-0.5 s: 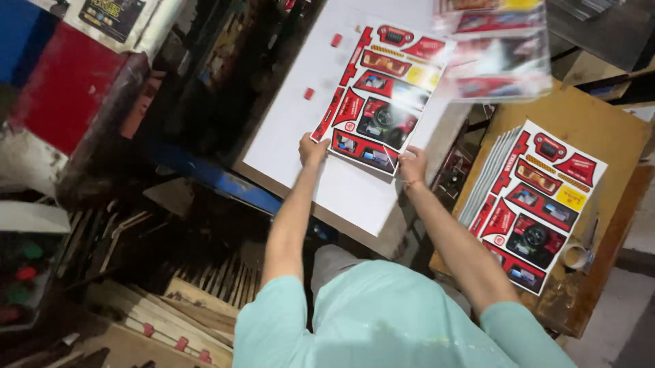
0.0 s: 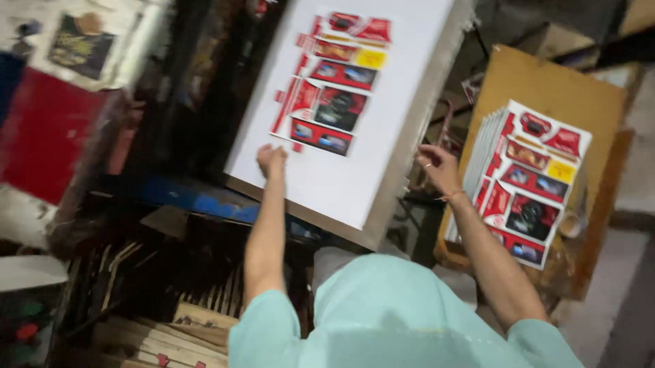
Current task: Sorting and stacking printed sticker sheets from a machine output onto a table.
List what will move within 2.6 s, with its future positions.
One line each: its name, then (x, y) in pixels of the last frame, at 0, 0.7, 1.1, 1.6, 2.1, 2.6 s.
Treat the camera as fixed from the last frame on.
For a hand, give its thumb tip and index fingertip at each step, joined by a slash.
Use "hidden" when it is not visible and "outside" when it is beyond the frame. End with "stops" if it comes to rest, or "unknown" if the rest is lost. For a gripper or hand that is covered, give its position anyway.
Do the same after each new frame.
red printed sticker sheet: (535, 182) (554, 204) (545, 196) (481, 128) (354, 93) (334, 73)
left hand: (284, 149)/(273, 146) (469, 243)/(466, 232) (495, 237)/(489, 224) (419, 183)/(415, 168) (307, 137)/(300, 137) (286, 148)/(275, 142)
right hand: (422, 160)/(421, 150) (484, 233)/(488, 234) (524, 251)/(535, 244) (482, 204)/(478, 186) (383, 149)/(387, 139) (460, 175)/(462, 168)

